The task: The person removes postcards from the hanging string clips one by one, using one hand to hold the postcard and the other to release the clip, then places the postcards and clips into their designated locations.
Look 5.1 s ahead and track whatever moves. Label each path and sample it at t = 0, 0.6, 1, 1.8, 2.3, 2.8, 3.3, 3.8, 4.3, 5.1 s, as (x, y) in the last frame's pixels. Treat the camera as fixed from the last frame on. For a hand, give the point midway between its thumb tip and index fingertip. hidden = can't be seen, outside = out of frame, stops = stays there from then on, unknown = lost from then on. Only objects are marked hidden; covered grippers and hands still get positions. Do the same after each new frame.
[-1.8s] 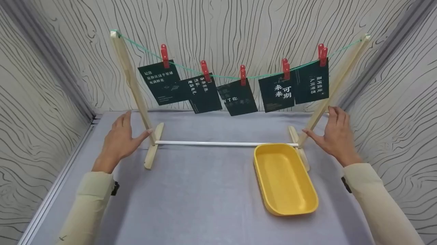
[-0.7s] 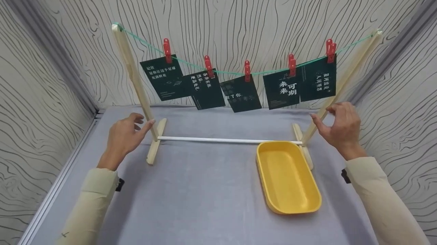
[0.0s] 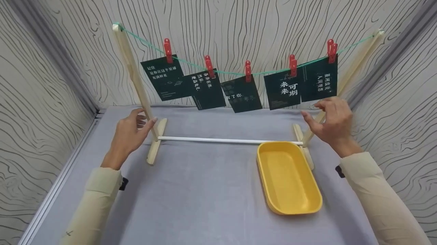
left hand: (157, 120) (157, 119) (161, 120) (169, 112) (167, 105) (169, 102) (176, 102) (178, 105) (178, 105) (173, 99)
right hand: (316, 114) (306, 109) (294, 105) (283, 100) (273, 97) (269, 95) (264, 78) (257, 68) (241, 66) (215, 61)

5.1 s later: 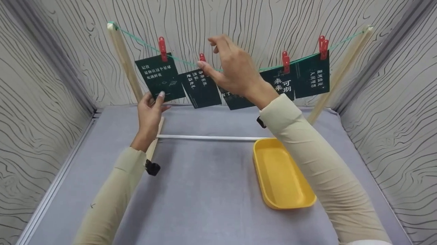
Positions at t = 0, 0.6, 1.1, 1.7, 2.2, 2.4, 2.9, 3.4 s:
right hand: (209, 59) (202, 46) (192, 44) (182, 44) (178, 39) (176, 40) (168, 43) (167, 47)

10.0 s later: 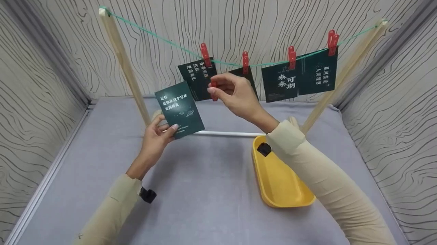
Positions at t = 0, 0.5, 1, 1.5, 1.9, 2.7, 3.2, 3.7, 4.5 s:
dark green postcard: (180, 110) (185, 116) (190, 121) (194, 129) (198, 133) (207, 142) (209, 146) (214, 151) (215, 158)
red clothespin: (214, 91) (221, 95) (223, 102) (226, 106) (227, 110) (238, 112) (244, 110) (252, 117) (253, 127)
left hand: (182, 128) (187, 133) (191, 137) (194, 144) (198, 148) (205, 156) (206, 160) (211, 164) (211, 170)
right hand: (215, 92) (222, 97) (224, 104) (228, 111) (229, 117) (238, 119) (245, 118) (252, 124) (254, 133)

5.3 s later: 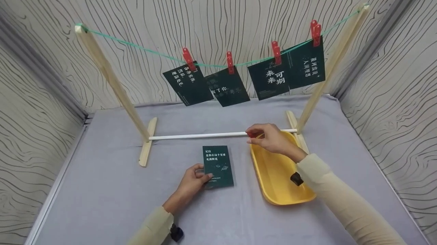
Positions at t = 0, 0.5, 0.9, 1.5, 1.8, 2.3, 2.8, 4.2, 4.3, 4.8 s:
red clothespin: (251, 135) (255, 142) (261, 144) (261, 146) (260, 147) (260, 148) (260, 147) hidden hidden (264, 149)
right hand: (251, 144) (256, 152) (260, 154) (262, 157) (261, 158) (262, 157) (262, 157) (260, 153) (260, 153) (261, 148)

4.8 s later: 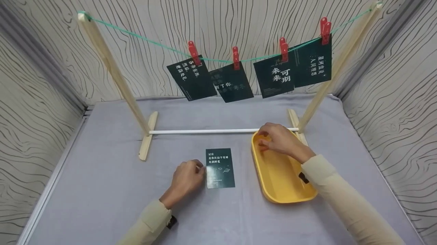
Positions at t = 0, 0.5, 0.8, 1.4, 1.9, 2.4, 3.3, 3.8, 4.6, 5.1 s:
left hand: (209, 174) (207, 169) (207, 167) (205, 164) (203, 160) (202, 157) (200, 147) (200, 144) (199, 139) (200, 135)
right hand: (262, 146) (263, 141) (262, 140) (256, 139) (252, 135) (250, 131) (247, 124) (245, 120) (244, 116) (243, 108)

